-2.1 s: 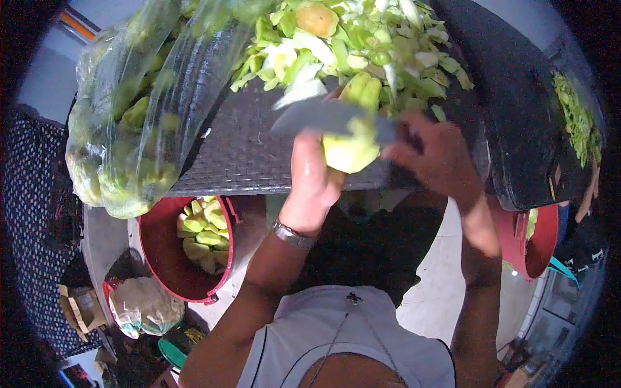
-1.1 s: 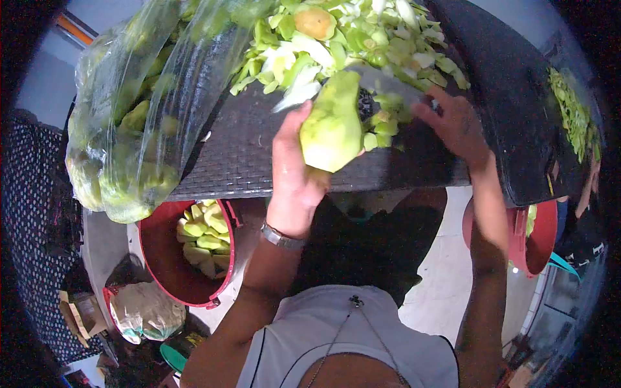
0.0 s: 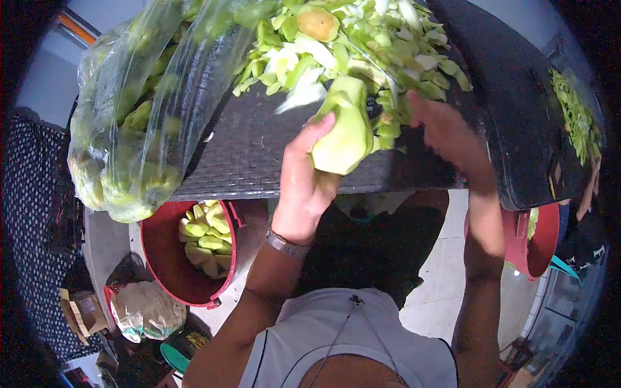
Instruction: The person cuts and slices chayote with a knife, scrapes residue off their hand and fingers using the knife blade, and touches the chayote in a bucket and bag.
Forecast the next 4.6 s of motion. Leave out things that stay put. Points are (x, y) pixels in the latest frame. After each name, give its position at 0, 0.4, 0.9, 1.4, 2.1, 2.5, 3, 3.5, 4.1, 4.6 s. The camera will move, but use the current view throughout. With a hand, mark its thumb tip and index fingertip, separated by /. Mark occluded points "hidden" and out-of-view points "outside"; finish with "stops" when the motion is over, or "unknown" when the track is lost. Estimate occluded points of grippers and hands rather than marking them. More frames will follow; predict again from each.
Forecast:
large knife with red handle: (390, 80) (337, 153) (343, 166) (345, 133) (343, 137) (409, 69) (328, 153) (346, 135) (397, 61) (388, 122)
peeled pale green chayote: (343, 126) (354, 120) (358, 122) (359, 117) (357, 117) (331, 119) (349, 114) (353, 115) (347, 124) (270, 118)
left hand: (325, 115)/(342, 106) (329, 118)/(349, 102) (335, 104)/(362, 102) (336, 103)/(348, 102) (326, 108)/(342, 98) (298, 96)/(334, 91) (314, 104)/(353, 101) (307, 110)/(347, 103) (314, 95)/(347, 97) (241, 101)/(279, 84)
right hand: (421, 116)/(404, 92) (359, 189)/(390, 160) (373, 176)/(395, 143) (375, 161)/(393, 136) (376, 160)/(393, 136) (432, 102)/(429, 94) (361, 177)/(389, 151) (379, 163)/(392, 134) (416, 97)/(425, 98) (381, 182)/(417, 143)

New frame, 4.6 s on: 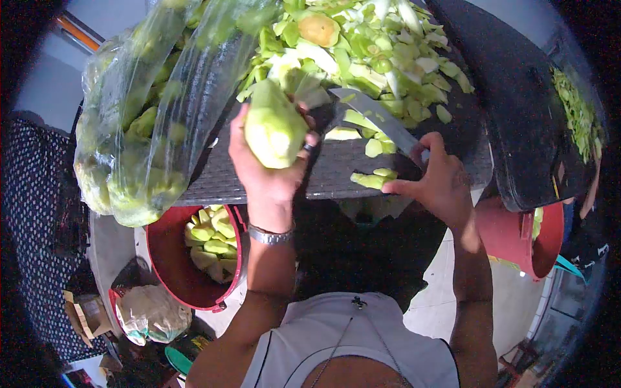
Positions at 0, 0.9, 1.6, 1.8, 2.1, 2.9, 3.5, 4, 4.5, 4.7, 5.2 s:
large knife with red handle: (390, 126) (330, 168) (396, 83) (370, 107) (340, 158) (410, 63) (328, 153) (333, 150) (400, 64) (359, 105) (367, 111)
peeled pale green chayote: (274, 124) (343, 121) (343, 139) (353, 133) (358, 122) (345, 126) (343, 113) (342, 110) (331, 120) (333, 119) (335, 126)
left hand: (244, 108)/(281, 90) (317, 94)/(348, 91) (309, 110)/(351, 98) (344, 135)/(356, 109) (345, 144)/(354, 106) (356, 156)/(364, 117) (315, 96)/(336, 87) (314, 95)/(337, 89) (295, 103)/(329, 92) (297, 99)/(325, 88) (301, 110)/(342, 102)
right hand: (384, 186)/(419, 146) (353, 196)/(383, 155) (413, 114)/(421, 106) (391, 140)/(401, 137) (376, 179)/(398, 152) (427, 90)/(438, 85) (354, 178)/(383, 151) (364, 164)/(387, 144) (411, 106)/(423, 93) (375, 143)/(396, 124) (394, 145)/(413, 117)

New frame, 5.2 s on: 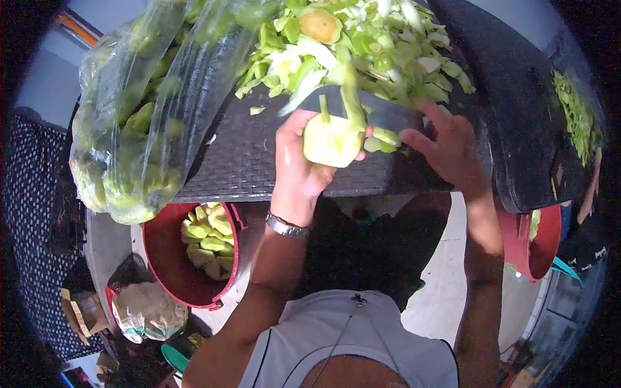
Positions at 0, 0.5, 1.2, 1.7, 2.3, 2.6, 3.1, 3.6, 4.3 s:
large knife with red handle: (369, 110) (416, 63) (339, 157) (340, 138) (338, 134) (352, 114) (339, 148) (401, 75) (430, 79)
peeled pale green chayote: (336, 124) (340, 119) (349, 116) (350, 122) (354, 124) (355, 137) (357, 126) (344, 121) (345, 115)
left hand: (302, 107)/(343, 99) (307, 92)/(341, 89) (323, 93)/(352, 93) (314, 97)/(352, 96) (316, 102)/(356, 99) (319, 112)/(364, 111) (312, 107)/(356, 100) (302, 88)/(342, 85) (316, 90)/(353, 87)
right hand: (395, 144)/(414, 116) (435, 78)/(431, 112) (368, 179)/(398, 148) (380, 153)/(394, 139) (383, 159)/(399, 138) (388, 133)/(408, 119) (378, 168)/(395, 140) (413, 121)/(415, 113) (403, 135)/(408, 127)

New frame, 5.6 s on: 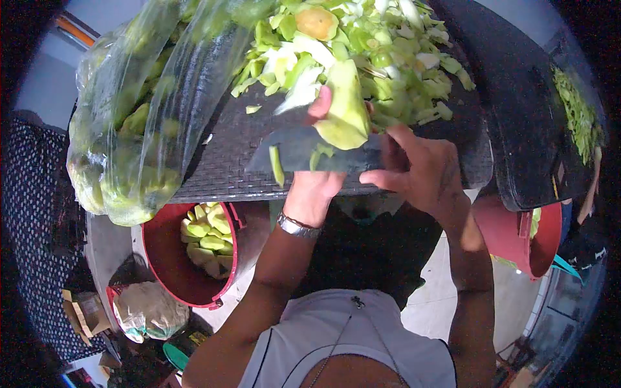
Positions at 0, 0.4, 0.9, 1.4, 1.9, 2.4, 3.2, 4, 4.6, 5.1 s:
large knife with red handle: (335, 154) (346, 132) (378, 86) (356, 116) (358, 111) (409, 67) (336, 100) (411, 72) (323, 155) (305, 180)
peeled pale green chayote: (344, 109) (339, 115) (328, 111) (328, 121) (339, 124) (327, 117) (314, 119) (280, 124) (325, 120) (328, 128)
left hand: (319, 85)/(350, 83) (304, 96)/(341, 93) (296, 88)/(328, 83) (291, 102)/(329, 89) (302, 105)/(339, 96) (299, 95)/(332, 88) (315, 139)/(322, 108) (244, 84)/(290, 72) (295, 102)/(331, 95) (296, 98)/(329, 92)
right hand: (361, 176)/(390, 144) (377, 157)/(397, 120) (399, 118)/(412, 118) (382, 151)/(410, 134) (378, 139)/(405, 121) (429, 96)/(409, 118) (370, 137)/(379, 136) (438, 110)/(416, 131) (346, 196)/(372, 131) (336, 210)/(359, 126)

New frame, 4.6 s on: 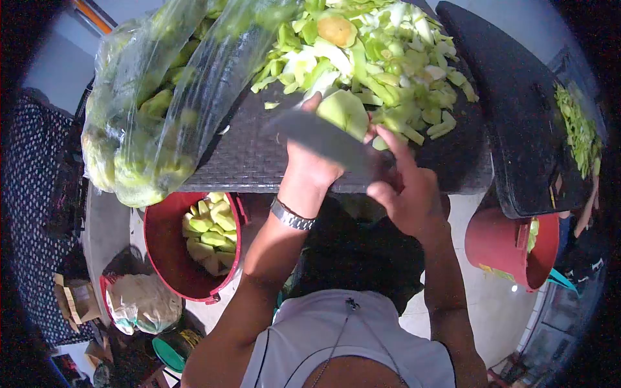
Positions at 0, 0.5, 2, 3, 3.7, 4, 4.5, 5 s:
large knife with red handle: (340, 147) (322, 170) (374, 131) (358, 148) (396, 95) (423, 85) (351, 144) (355, 169)
peeled pale green chayote: (342, 118) (344, 126) (360, 136) (363, 153) (338, 130) (346, 130) (359, 127) (368, 141)
peeled chayote half: hidden hidden hidden (371, 142) (384, 100) stops
left hand: (315, 99)/(349, 96) (316, 96)/(347, 93) (366, 161)/(370, 97) (369, 170)/(363, 118) (347, 148)/(324, 106) (367, 137)/(354, 113) (358, 126)/(361, 104) (371, 143)/(375, 122)
right hand: (360, 186)/(385, 130) (348, 201)/(374, 123) (399, 160)/(400, 149) (401, 159)/(403, 151) (411, 126)/(406, 142) (418, 117)/(412, 127) (382, 152)/(402, 132) (392, 175)/(417, 149)

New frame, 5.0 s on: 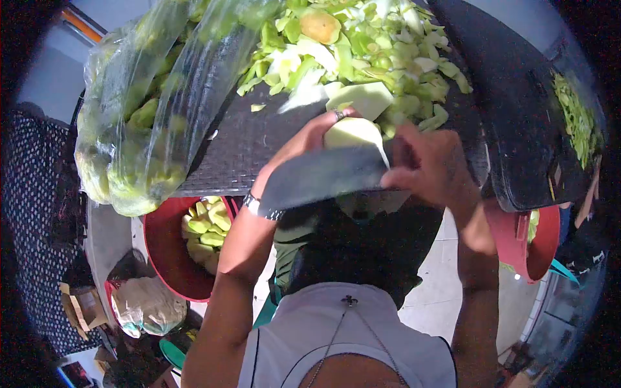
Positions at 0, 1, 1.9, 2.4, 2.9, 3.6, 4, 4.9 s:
large knife with red handle: (340, 172) (334, 152) (406, 68) (429, 64) (386, 100) (379, 149) (378, 144) (344, 156)
peeled pale green chayote: (352, 142) (343, 135) (304, 103) (356, 115) (336, 117) (345, 130) (356, 141) (326, 127)
left hand: (354, 146)/(360, 121) (338, 144)/(363, 127) (251, 81)/(315, 66) (297, 90)/(363, 92) (296, 85)/(344, 79) (312, 101)/(346, 92) (330, 116)/(362, 114) (276, 104)/(329, 96)
right hand: (378, 177)/(405, 147) (373, 179)/(402, 150) (426, 93)/(420, 113) (444, 82)/(419, 112) (405, 125)/(383, 147) (383, 182)/(378, 184) (378, 172)/(375, 184) (353, 198)/(371, 187)

